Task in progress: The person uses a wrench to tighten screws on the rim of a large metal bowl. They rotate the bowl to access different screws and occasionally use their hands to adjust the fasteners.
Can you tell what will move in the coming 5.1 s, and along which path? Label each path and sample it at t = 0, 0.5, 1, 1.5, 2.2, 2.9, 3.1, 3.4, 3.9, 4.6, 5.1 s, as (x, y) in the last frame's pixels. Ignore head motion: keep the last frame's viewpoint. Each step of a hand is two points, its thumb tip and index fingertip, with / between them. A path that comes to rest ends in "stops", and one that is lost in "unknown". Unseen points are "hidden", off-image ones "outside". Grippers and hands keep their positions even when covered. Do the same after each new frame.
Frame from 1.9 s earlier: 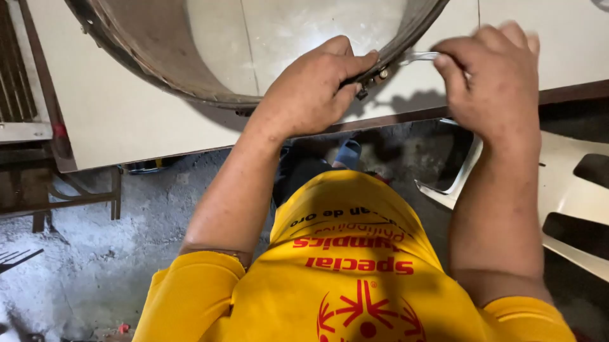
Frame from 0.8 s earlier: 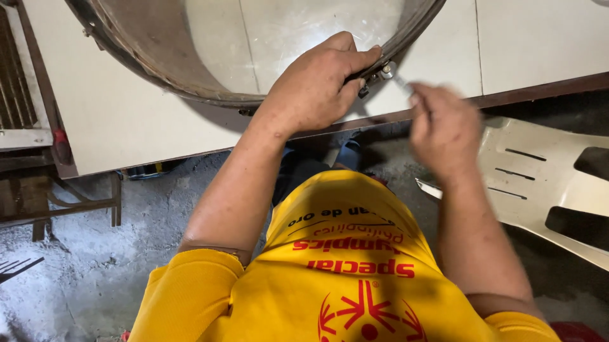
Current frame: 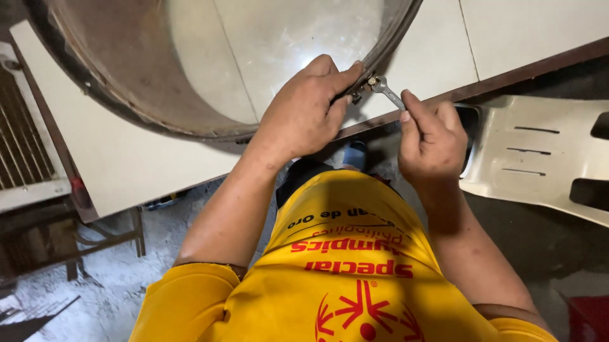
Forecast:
large round metal drum-like bowl: (228, 55) (217, 39) (214, 47) (215, 42) (209, 39) (206, 44) (206, 45) (204, 45) (208, 44) (206, 42) (204, 47)
small silver wrench: (396, 99) (393, 94) (427, 70) (393, 96) (408, 73) (383, 108) (373, 110) (374, 104) (377, 100) (381, 110) (383, 104)
right hand: (408, 114)/(409, 92) (425, 122)/(404, 89) (457, 81)/(439, 61) (411, 111)/(406, 92) (410, 92)/(415, 61) (364, 81)/(376, 79) (376, 86)/(375, 73) (369, 84)/(374, 72) (367, 81)/(374, 76) (372, 85)/(376, 73) (365, 83)/(376, 82)

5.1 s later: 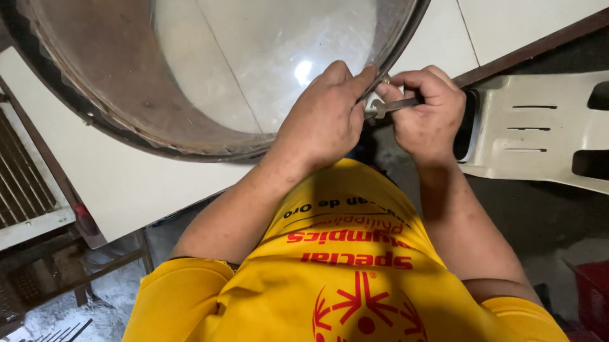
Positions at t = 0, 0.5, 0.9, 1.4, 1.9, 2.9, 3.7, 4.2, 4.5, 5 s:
large round metal drum-like bowl: (214, 66) (221, 71) (218, 71) (218, 73) (216, 68) (214, 66) (215, 66) (216, 68) (211, 60) (236, 24)
small silver wrench: (400, 105) (400, 104) (405, 112) (393, 110) (394, 112) (395, 108) (401, 110) (403, 115) (396, 117) (393, 112)
right hand: (379, 85)/(390, 83) (380, 83)/(393, 80) (398, 85)/(393, 74) (382, 86)/(392, 73) (381, 86)/(392, 76) (377, 94)/(401, 77) (376, 97)/(402, 67) (383, 82)/(392, 79) (383, 83)/(392, 83) (385, 83)/(399, 81)

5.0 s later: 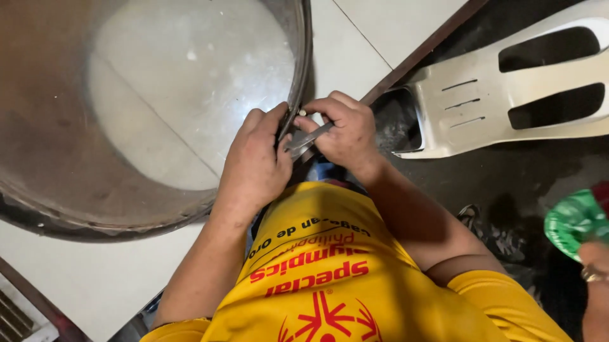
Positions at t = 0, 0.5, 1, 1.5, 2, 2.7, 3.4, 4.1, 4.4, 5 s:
large round metal drum-like bowl: (147, 109) (129, 114) (135, 126) (148, 132) (157, 131) (159, 134) (165, 141) (160, 138) (160, 138) (142, 100)
small silver wrench: (312, 137) (317, 132) (313, 131) (313, 135) (320, 128) (313, 132) (309, 135) (258, 123) (172, 123) (244, 124)
left hand: (286, 138)/(285, 104) (287, 139)/(286, 107) (283, 143)/(282, 107) (288, 149)/(284, 108) (282, 144)/(287, 113) (247, 164)/(258, 160) (223, 166)/(241, 172) (264, 151)/(273, 125) (189, 145)/(202, 139) (235, 140)/(253, 129)
right hand: (296, 116)/(306, 110) (296, 119)/(309, 109) (294, 114)/(305, 109) (294, 116)/(302, 110) (299, 116)/(308, 105) (294, 113)/(303, 108) (307, 111)/(309, 107) (288, 158)/(287, 142) (318, 144)/(304, 131) (298, 114)/(299, 111)

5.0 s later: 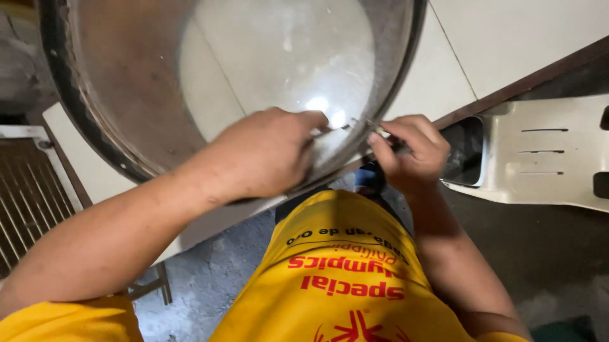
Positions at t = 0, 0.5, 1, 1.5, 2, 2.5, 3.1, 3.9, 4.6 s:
large round metal drum-like bowl: (233, 81) (223, 72) (227, 88) (234, 84) (243, 94) (239, 100) (225, 94) (228, 90) (211, 73)
small silver wrench: (325, 132) (340, 130) (353, 128) (365, 126) (354, 140) (366, 120) (382, 94) (348, 108) hidden
left hand: (314, 147)/(330, 137) (329, 124)/(321, 133) (383, 138)/(382, 145) (361, 164)/(350, 164) (348, 171)/(355, 138) (366, 143)/(353, 165) (442, 68)/(428, 68) (358, 44)/(346, 83) (337, 169)/(323, 168)
right hand: (375, 132)/(377, 129) (384, 130)/(382, 135) (392, 139)/(404, 161) (377, 132)/(382, 131) (380, 131)/(384, 129) (378, 131)/(388, 131) (375, 125)/(386, 127) (378, 131)/(385, 130) (376, 129)/(380, 128)

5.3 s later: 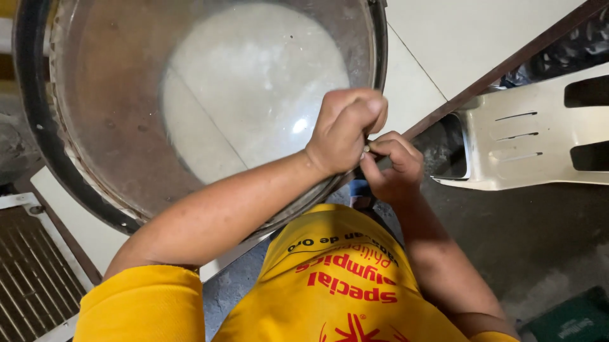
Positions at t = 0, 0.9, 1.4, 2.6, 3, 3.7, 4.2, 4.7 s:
large round metal drum-like bowl: (202, 109) (206, 114) (208, 112) (211, 126) stops
small silver wrench: hidden (342, 142) hidden (340, 142) (339, 135) (339, 124) hidden hidden
left hand: (377, 103)/(364, 133) (321, 127)/(321, 159) (344, 163)/(338, 181) (318, 114)/(325, 150) (335, 131)/(338, 164) (331, 44)/(345, 67) (328, 129)/(335, 163) (349, 198)/(334, 201)

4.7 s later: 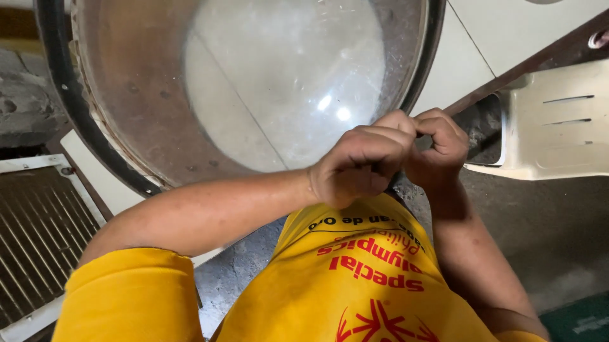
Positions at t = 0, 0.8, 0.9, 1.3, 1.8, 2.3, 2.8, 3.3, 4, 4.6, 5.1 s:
small silver wrench: hidden hidden (400, 93) (369, 108) (331, 104) (331, 107) (333, 105) (331, 105) (333, 102) stops
right hand: (399, 122)/(409, 131) (407, 126)/(413, 133) (406, 127)/(413, 133) (404, 129)/(411, 133) (397, 127)/(409, 128) (396, 130)/(413, 121) stops

